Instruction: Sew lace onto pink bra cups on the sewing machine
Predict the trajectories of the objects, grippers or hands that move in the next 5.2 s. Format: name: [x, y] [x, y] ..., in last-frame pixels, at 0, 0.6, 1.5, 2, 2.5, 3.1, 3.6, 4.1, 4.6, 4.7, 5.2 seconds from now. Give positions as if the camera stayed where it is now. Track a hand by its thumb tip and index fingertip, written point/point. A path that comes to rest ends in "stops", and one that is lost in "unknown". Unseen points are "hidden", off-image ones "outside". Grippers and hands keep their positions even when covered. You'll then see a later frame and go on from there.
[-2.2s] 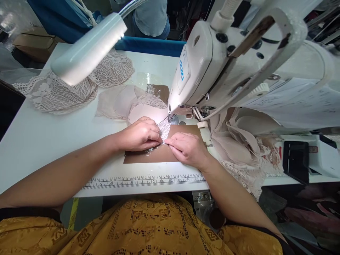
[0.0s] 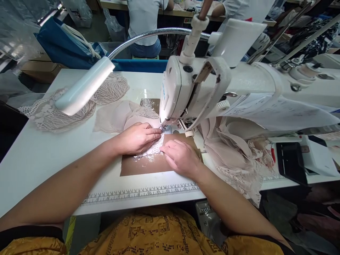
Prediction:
pink bra cup with lace: [146, 126] [145, 124] [145, 121] [142, 118] [146, 144] [143, 140] [145, 140] [145, 138] [145, 139] [145, 137] [144, 130]
left hand: [156, 143]/[162, 139] [156, 143]/[163, 139] [154, 141]/[163, 136] [153, 137]/[161, 131] [153, 146]/[155, 140] [159, 149]/[162, 141] [154, 156]/[162, 142] [157, 137]/[147, 145] [158, 154]/[162, 147] [159, 154]/[163, 145] [157, 150]/[162, 140]
right hand: [167, 152]/[160, 152] [170, 144]/[163, 145] [173, 143]/[163, 137] [171, 142]/[163, 136] [172, 141]/[164, 138] [171, 144]/[163, 140] [170, 142]/[163, 138] [167, 147]/[160, 138] [167, 150]/[165, 154] [166, 150]/[165, 154] [166, 148]/[163, 145]

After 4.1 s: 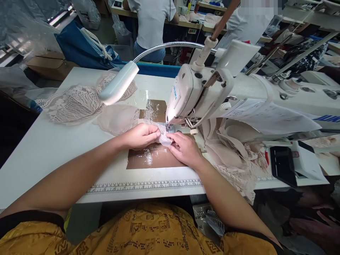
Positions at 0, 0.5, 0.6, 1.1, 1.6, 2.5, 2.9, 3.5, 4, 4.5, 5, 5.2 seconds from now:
pink bra cup with lace: [151, 135] [151, 136] [151, 134] [151, 128] [147, 122] [145, 119] [141, 118] [138, 119] [146, 157] [147, 159] [146, 164] [147, 163]
small black thread snips: [209, 150] [209, 150] [209, 150] [209, 150] [209, 150] [209, 150] [209, 150] [209, 150] [216, 151] [218, 157] [174, 146] [172, 145]
left hand: [164, 134]/[154, 141] [164, 150]/[167, 144] [164, 150]/[167, 143] [162, 147]/[167, 138] [159, 136]/[163, 132] [156, 134]/[157, 123] [153, 129]/[156, 124] [150, 128]/[154, 123] [149, 184]/[158, 181] [153, 144]/[153, 139] [152, 147]/[153, 145] [152, 146]/[153, 144]
right hand: [171, 145]/[164, 136] [171, 147]/[169, 151] [170, 147]/[169, 151] [170, 146]/[167, 143] [170, 145]/[166, 141] [179, 151]/[174, 144] [230, 149]/[228, 143] [221, 147]/[211, 142] [217, 150]/[211, 148] [221, 149]/[215, 150] [165, 154]/[163, 143] [163, 151]/[161, 147]

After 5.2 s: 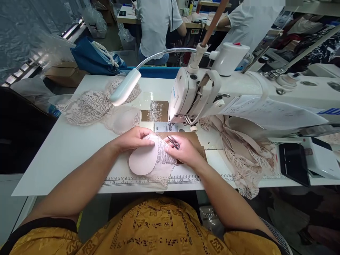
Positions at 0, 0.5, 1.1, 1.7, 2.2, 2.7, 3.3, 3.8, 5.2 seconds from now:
pink bra cup with lace: [150, 159] [159, 157] [158, 152] [161, 153] [158, 153] [156, 148] [154, 143] [153, 140] [154, 132]
small black thread snips: [174, 142] [182, 144] [174, 145] [177, 145] [175, 144] [173, 144] [174, 144] [173, 143] [173, 148]
left hand: [155, 143]/[156, 142] [151, 136]/[154, 128] [156, 127]/[160, 121] [161, 149]/[167, 141] [161, 144]/[166, 134] [161, 142]/[168, 128] [161, 138]/[170, 134] [166, 141]/[170, 133] [163, 137]/[170, 133]
right hand: [165, 148]/[163, 145] [177, 148]/[175, 148] [177, 146]/[168, 143] [179, 144]/[173, 146] [179, 144]/[171, 142] [179, 143]/[170, 136] [178, 142]/[170, 137] [178, 143]/[170, 136] [177, 145]/[169, 139]

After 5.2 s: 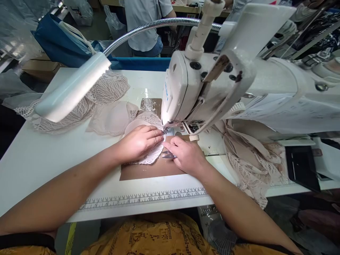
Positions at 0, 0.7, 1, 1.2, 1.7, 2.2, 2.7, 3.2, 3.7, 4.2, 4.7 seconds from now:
pink bra cup with lace: [145, 137] [145, 133] [145, 131] [145, 131] [144, 129] [143, 128] [142, 126] [146, 152] [149, 162] [149, 171] [148, 174]
small black thread snips: [168, 155] [169, 150] [168, 152] [168, 151] [169, 152] [168, 154] [169, 151] [170, 150] [179, 148] [183, 151] [183, 155]
left hand: [156, 144]/[164, 139] [158, 145]/[165, 137] [156, 148]/[164, 143] [158, 148]/[165, 140] [159, 151]/[164, 138] [159, 151]/[165, 142] [158, 148]/[164, 136] [156, 159]/[149, 140] [157, 145]/[153, 140] [152, 151]/[150, 149] [152, 151]/[151, 151]
right hand: [173, 152]/[164, 145] [175, 147]/[165, 139] [173, 149]/[164, 142] [174, 148]/[164, 141] [176, 150]/[164, 139] [174, 152]/[164, 146] [176, 148]/[165, 139] [178, 150]/[167, 148] [178, 149]/[169, 147] [175, 152]/[168, 143] [173, 157]/[171, 138]

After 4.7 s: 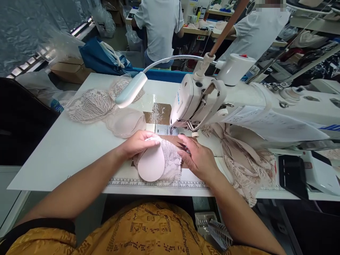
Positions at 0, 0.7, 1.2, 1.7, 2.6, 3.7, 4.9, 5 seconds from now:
pink bra cup with lace: [157, 161] [159, 165] [159, 166] [159, 165] [158, 165] [156, 170] [154, 168] [154, 168]
small black thread snips: [186, 149] [169, 148] [169, 147] [169, 147] [169, 147] [176, 152] [171, 152] [172, 152]
left hand: [162, 142]/[160, 144] [163, 144]/[166, 147] [163, 144]/[166, 147] [163, 145]/[166, 147] [163, 144]/[166, 148] [161, 151]/[164, 151] [164, 147]/[164, 149] [164, 147]/[164, 149]
right hand: [178, 149]/[177, 135] [170, 151]/[168, 139] [170, 151]/[168, 139] [171, 150]/[168, 139] [171, 151]/[169, 141] [169, 153]/[172, 137] [170, 153]/[168, 142] [171, 153]/[169, 142]

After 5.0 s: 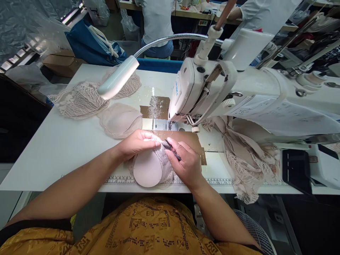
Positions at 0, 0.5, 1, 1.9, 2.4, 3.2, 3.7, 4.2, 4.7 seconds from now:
pink bra cup with lace: [151, 166] [151, 166] [152, 167] [152, 173] [148, 167] [147, 167] [148, 166] [151, 167] [151, 171]
small black thread snips: [170, 149] [170, 149] [170, 148] [174, 151] [154, 171] [169, 148] [165, 147] [175, 142] [174, 144]
left hand: [162, 143]/[162, 145] [162, 143]/[161, 146] [163, 144]/[161, 147] [164, 149]/[161, 152] [159, 147]/[150, 143] [156, 142]/[155, 137] [155, 135]/[153, 130] [148, 154]/[145, 150] [158, 149]/[157, 150]
right hand: [169, 150]/[167, 138] [169, 149]/[167, 137] [168, 149]/[167, 137] [171, 149]/[169, 147] [157, 167]/[155, 168] [164, 149]/[158, 142] [158, 148]/[153, 140] [162, 146]/[166, 142] [164, 146]/[162, 140]

